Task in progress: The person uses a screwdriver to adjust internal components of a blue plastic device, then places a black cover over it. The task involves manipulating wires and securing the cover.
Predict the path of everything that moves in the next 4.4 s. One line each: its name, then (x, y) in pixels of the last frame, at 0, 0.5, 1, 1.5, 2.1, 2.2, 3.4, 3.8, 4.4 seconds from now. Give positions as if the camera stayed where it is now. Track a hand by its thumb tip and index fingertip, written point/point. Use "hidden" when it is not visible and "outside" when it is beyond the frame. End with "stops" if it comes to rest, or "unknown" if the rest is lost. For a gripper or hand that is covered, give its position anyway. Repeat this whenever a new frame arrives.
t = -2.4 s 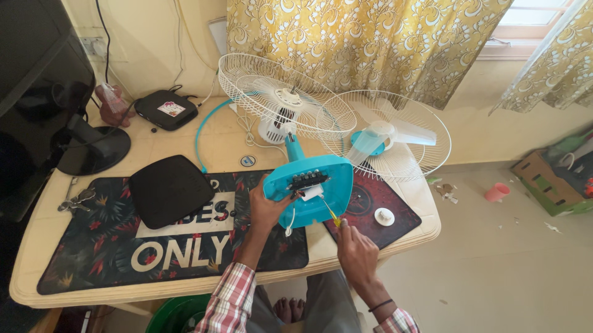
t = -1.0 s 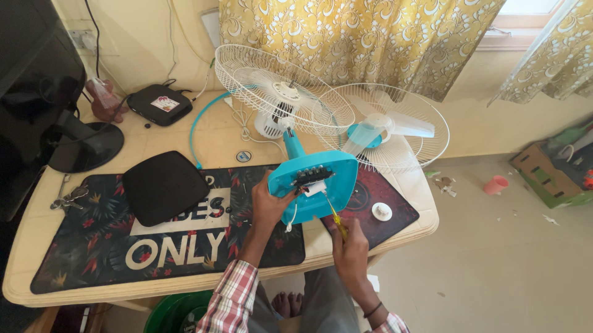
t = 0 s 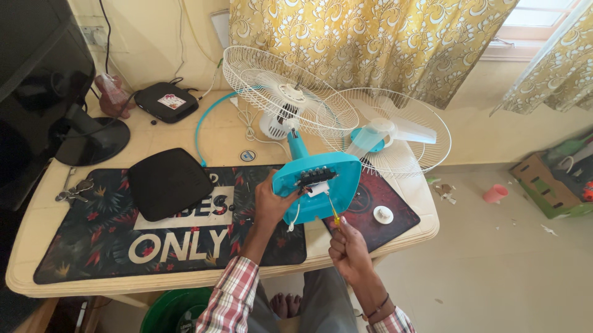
right hand: (344, 219)/(336, 226) (333, 225)/(338, 224) (335, 224)/(341, 219) (342, 217)/(338, 226) (335, 222)/(339, 220) (335, 222)/(339, 221) (339, 212)/(337, 221) (332, 229)/(334, 221) (324, 224)/(329, 212)

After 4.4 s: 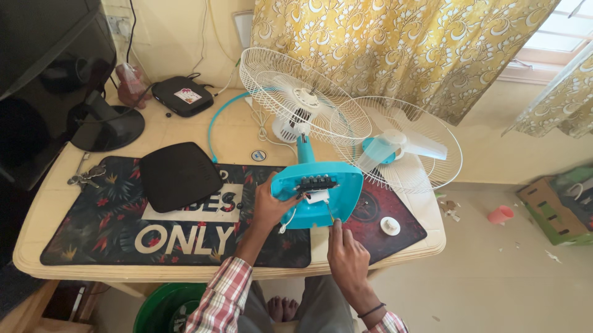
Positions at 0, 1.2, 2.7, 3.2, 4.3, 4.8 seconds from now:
right hand: (332, 230)/(338, 218) (339, 230)/(335, 232) (339, 224)/(344, 231) (344, 221)/(342, 231) (333, 229)/(340, 220) (334, 226)/(339, 227)

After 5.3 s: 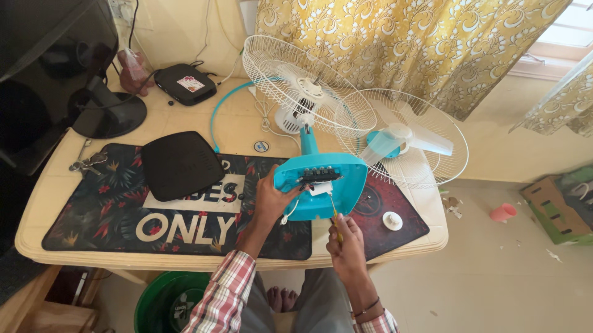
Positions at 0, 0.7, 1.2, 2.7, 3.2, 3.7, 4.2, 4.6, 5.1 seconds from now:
right hand: (341, 217)/(337, 222) (337, 221)/(342, 212) (334, 219)/(340, 211) (336, 220)/(341, 211) (342, 214)/(341, 210) (343, 213)/(328, 213) (335, 219)/(338, 218) stops

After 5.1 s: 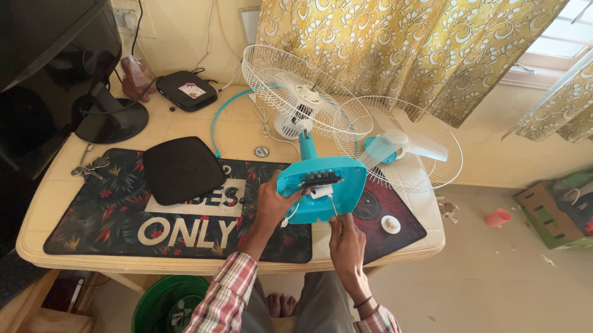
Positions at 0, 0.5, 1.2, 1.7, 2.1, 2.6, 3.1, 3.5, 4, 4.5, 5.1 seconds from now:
blue and white table fan: (310, 163) (310, 164) (311, 165) (309, 163) (311, 162) (311, 162) (312, 162) (307, 151) (307, 127) stops
yellow screwdriver: (336, 216) (336, 219) (345, 250) (379, 241) (380, 215) (368, 216) (353, 218) stops
white power cord: (288, 217) (288, 217) (288, 217) (288, 217) (288, 217) (288, 217) (288, 217) (278, 215) (275, 194) (286, 196) (308, 192)
left hand: (304, 190)/(292, 177) (306, 191)/(293, 178) (307, 195)/(291, 175) (289, 197)/(284, 187) (269, 207)/(268, 200) (273, 225)/(272, 213) (282, 230)/(279, 220) (279, 227)/(276, 220) (283, 222)/(278, 209) (297, 220)/(298, 215) (317, 210)/(313, 207)
right hand: (334, 218)/(337, 220) (341, 216)/(336, 221) (343, 237)/(337, 234) (373, 243)/(372, 229) (370, 216)/(378, 213) (357, 202)/(360, 198) (337, 201)/(344, 188) (330, 192)/(334, 190) (329, 175)/(333, 173) stops

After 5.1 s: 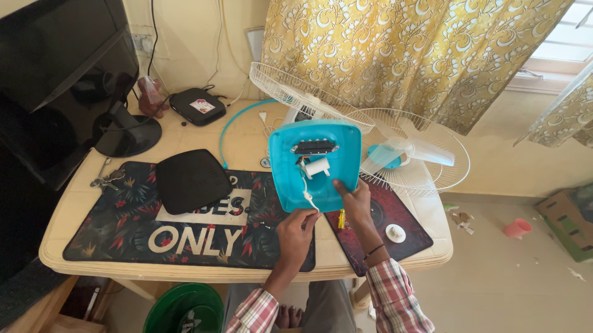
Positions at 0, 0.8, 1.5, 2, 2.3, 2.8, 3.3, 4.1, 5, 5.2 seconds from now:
blue and white table fan: (312, 135) (312, 140) (314, 140) (314, 142) (314, 143) (310, 147) (306, 151) (308, 149) (302, 166) (304, 167)
white power cord: (308, 196) (297, 203) (303, 191) (309, 185) (309, 187) (311, 193) (313, 202) (309, 199) (294, 208) (294, 211)
left hand: (319, 214)/(315, 212) (315, 211)/(302, 210) (311, 205)/(308, 195) (317, 203)/(317, 190) (319, 215)/(316, 191) (314, 219)/(319, 198) (320, 228)/(323, 207) (312, 216)/(317, 201) (304, 238)/(307, 212) (303, 238)/(306, 215)
right hand: (335, 180)/(338, 180) (335, 185)/(338, 183) (336, 184)/(337, 182) (336, 186)/(337, 183) (337, 186)/(337, 184) (335, 189)/(337, 185) (331, 193)/(334, 189) (332, 190)/(334, 187) (320, 209)/(326, 206) (323, 214)/(334, 201)

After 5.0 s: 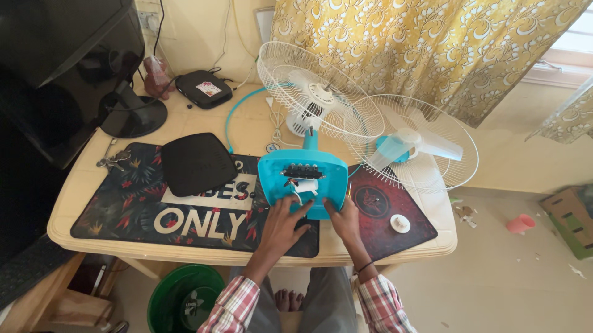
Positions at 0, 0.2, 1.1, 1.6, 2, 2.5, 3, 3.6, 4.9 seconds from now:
black plastic base cover: (198, 165) (198, 165) (198, 165) (198, 165) (199, 162) (193, 169) (171, 162) (189, 132) (289, 220)
white power cord: (298, 198) (298, 201) (303, 209) (304, 204) (300, 204) (299, 204) (299, 204) (301, 207) hidden
left hand: (308, 228)/(311, 202) (307, 229)/(311, 206) (243, 203)/(240, 196) (191, 190)/(177, 184) (184, 183)/(165, 183) (167, 187)/(159, 185) (155, 190)/(143, 186) (189, 190)/(168, 177) (225, 213)/(231, 208)
right hand: (324, 200)/(331, 197) (328, 205)/(339, 192) (317, 225)/(315, 225) (292, 219)/(290, 220) (291, 217)/(289, 219) (290, 218)/(288, 218) (289, 218)/(287, 219) (331, 222)/(324, 222) (338, 232)/(335, 218)

